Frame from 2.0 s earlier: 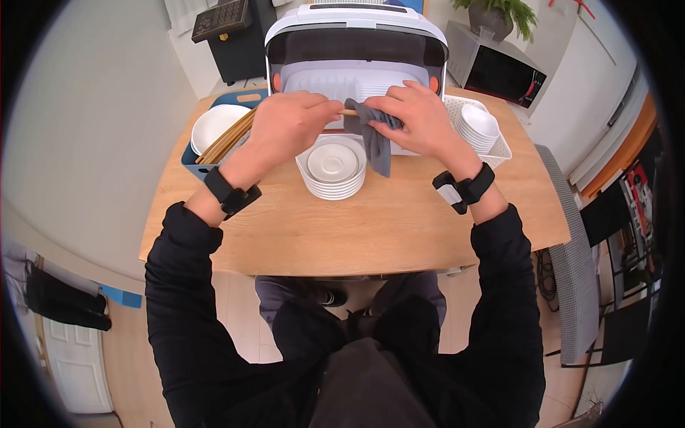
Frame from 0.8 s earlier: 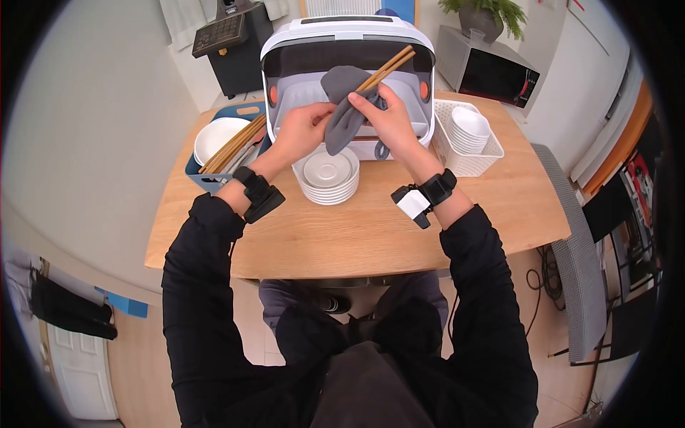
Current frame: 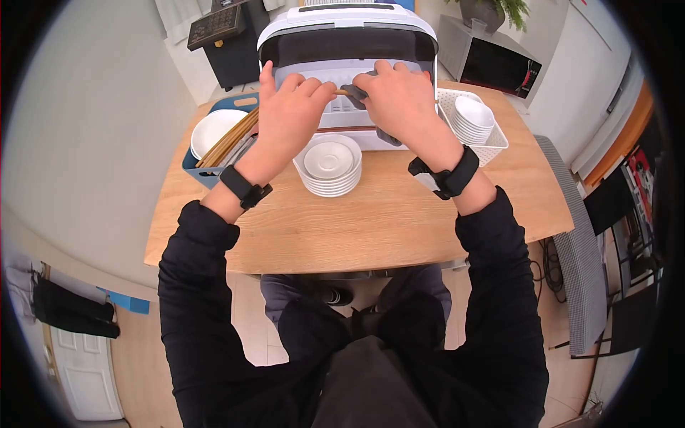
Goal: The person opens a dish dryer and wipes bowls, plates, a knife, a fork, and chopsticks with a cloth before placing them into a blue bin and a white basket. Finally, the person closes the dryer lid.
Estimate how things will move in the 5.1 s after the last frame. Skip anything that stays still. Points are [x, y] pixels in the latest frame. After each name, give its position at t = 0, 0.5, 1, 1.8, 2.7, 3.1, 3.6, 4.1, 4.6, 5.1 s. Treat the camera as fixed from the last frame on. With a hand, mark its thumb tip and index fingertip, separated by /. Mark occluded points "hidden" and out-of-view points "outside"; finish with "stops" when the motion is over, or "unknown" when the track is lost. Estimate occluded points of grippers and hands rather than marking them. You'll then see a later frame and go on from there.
gray cloth: [369, 104] [396, 119] [395, 127] [353, 127] [361, 135] [372, 89] [373, 67] [398, 70] [391, 84] [392, 90]
pair of light bamboo chopsticks: [342, 92] [350, 106] [349, 89] [329, 79] [320, 85] [324, 90] [348, 131] [267, 96] [219, 117] [225, 129]
left hand: [327, 97]/[328, 90] [303, 113]/[308, 105] [300, 88]/[291, 72] [334, 85]/[340, 87] [319, 74]/[327, 82] [330, 97]/[335, 102] [351, 127]/[357, 135] [238, 118]/[241, 125] [207, 126]/[204, 126] [216, 135]/[215, 133]
right hand: [371, 96]/[365, 87] [395, 111]/[391, 98] [394, 113]/[399, 101] [354, 106]/[358, 118] [363, 117]/[368, 122] [388, 70]/[384, 75] [387, 59]/[382, 65] [411, 62]/[407, 66] [405, 73]/[402, 77] [406, 77]/[403, 82]

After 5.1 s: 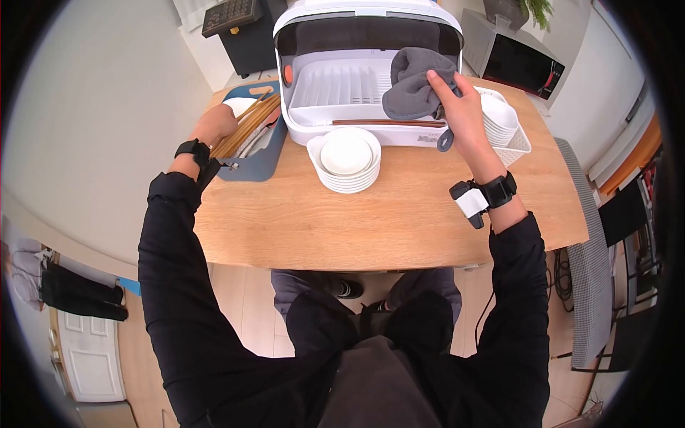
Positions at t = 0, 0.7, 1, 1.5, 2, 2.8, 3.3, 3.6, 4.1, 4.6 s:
gray cloth: [415, 85] [412, 88] [411, 87] [421, 83] [442, 90] [441, 88] stops
left hand: [230, 124]/[229, 122] [234, 127]/[235, 122] [235, 129]/[232, 127] [239, 111]/[235, 107] [355, 110]/[354, 109] [378, 120]/[364, 125] [371, 125]/[365, 129] [379, 121]/[363, 128] [369, 120]/[357, 124] [328, 121]/[322, 123]
right hand: [431, 73]/[428, 77] [428, 75]/[424, 81] [427, 75]/[424, 78] [436, 71]/[433, 73] [456, 77]/[455, 74] [456, 76]/[454, 74] [453, 78]/[455, 75] [452, 79]/[453, 77] stops

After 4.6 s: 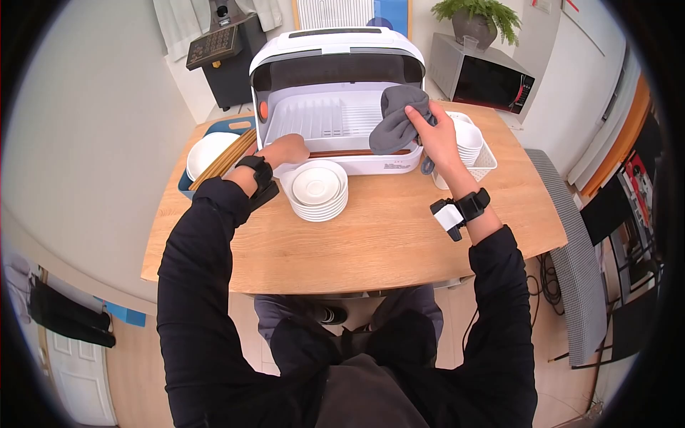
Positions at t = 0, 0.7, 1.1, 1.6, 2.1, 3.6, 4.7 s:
gray cloth: [397, 120] [394, 120] [393, 121] [385, 122] [358, 146] [348, 101] [367, 151]
pair of dark brown chopsticks: [355, 153] [354, 153] [351, 153] [342, 148] [336, 122] [368, 100] [320, 110]
left hand: [301, 153]/[295, 155] [316, 154]/[303, 157] [318, 154]/[307, 159] [308, 149]/[302, 150] [331, 131]/[326, 122] [326, 153]/[322, 153] [300, 100]/[309, 103]
right hand: [408, 108]/[409, 106] [404, 109]/[407, 106] [402, 109]/[405, 106] [391, 112]/[402, 101] [348, 140]/[343, 120] [365, 90]/[359, 94] [363, 139]/[366, 124]

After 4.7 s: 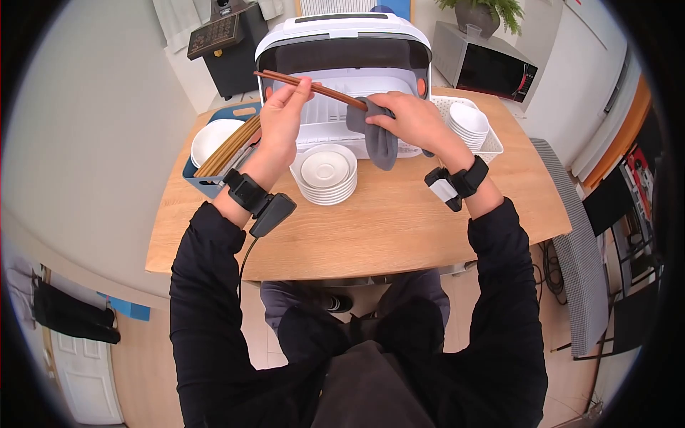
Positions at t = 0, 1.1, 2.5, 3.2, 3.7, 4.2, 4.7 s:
gray cloth: [375, 131] [368, 112] [360, 79] [410, 113] [408, 116] stops
pair of dark brown chopsticks: [326, 92] [343, 118] [339, 143] [206, 124] [215, 123] [228, 134] [230, 136]
left hand: [308, 80]/[316, 83] [331, 85]/[334, 90] [355, 110]/[362, 123] [211, 126]/[210, 132] [239, 118]/[238, 117] [243, 125]/[241, 124] [243, 126]/[238, 126]
right hand: [371, 119]/[373, 104] [355, 111]/[364, 98] [359, 77]/[363, 71] [409, 104]/[413, 105] unknown

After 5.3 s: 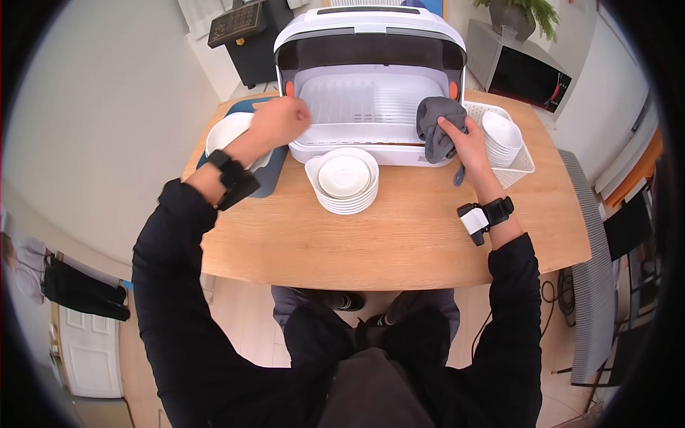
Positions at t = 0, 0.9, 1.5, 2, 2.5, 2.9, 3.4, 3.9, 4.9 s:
gray cloth: [439, 126] [460, 136] [458, 136] [459, 132] [398, 102] [375, 99] [353, 84] [363, 86] [383, 95]
pair of dark brown chopsticks: [383, 143] [383, 143] [400, 142] [399, 137] [373, 109] [357, 106] [348, 101] [349, 97] [395, 91]
left hand: [303, 120]/[304, 121] [381, 139]/[368, 142] [381, 140]/[370, 145] [380, 140]/[373, 141] [376, 116]/[369, 112] [351, 109]/[346, 104] [336, 102]/[332, 99] [341, 97]/[339, 90] [370, 105]/[372, 113]
right hand: [441, 119]/[443, 118] [463, 128]/[463, 127] [462, 128]/[462, 127] [462, 124]/[462, 121] [397, 115]/[400, 83] [379, 125]/[376, 77] [365, 121]/[350, 85] [383, 110]/[362, 86] [391, 88]/[387, 92]

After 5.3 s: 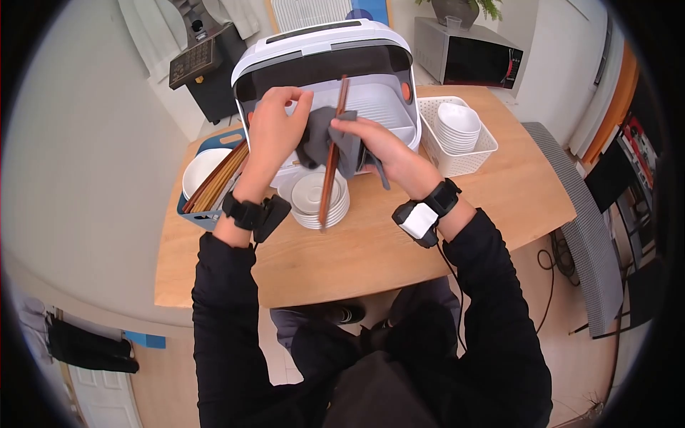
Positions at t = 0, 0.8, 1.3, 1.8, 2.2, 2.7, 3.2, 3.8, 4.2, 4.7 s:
gray cloth: [332, 139] [337, 195] [333, 179] [367, 175] [354, 122] [358, 110] [384, 103] [397, 127] stops
pair of dark brown chopsticks: [334, 152] [320, 141] [333, 147] [296, 119] [318, 136] [339, 144] [280, 167] [196, 158] [213, 166] [217, 169]
left hand: [309, 93]/[298, 92] [298, 96]/[307, 104] [330, 114]/[338, 126] [276, 94]/[286, 104] [325, 109]/[324, 124] [342, 140]/[349, 150] [271, 183]/[271, 176] [191, 164]/[191, 163] [208, 170]/[210, 168] [215, 174]/[213, 172]
right hand: [336, 118]/[333, 129] [335, 174]/[333, 181] [334, 157]/[335, 168] [367, 151]/[365, 161] [360, 98]/[353, 103] [361, 99]/[361, 98] [393, 94]/[393, 92] [402, 117]/[402, 118] stops

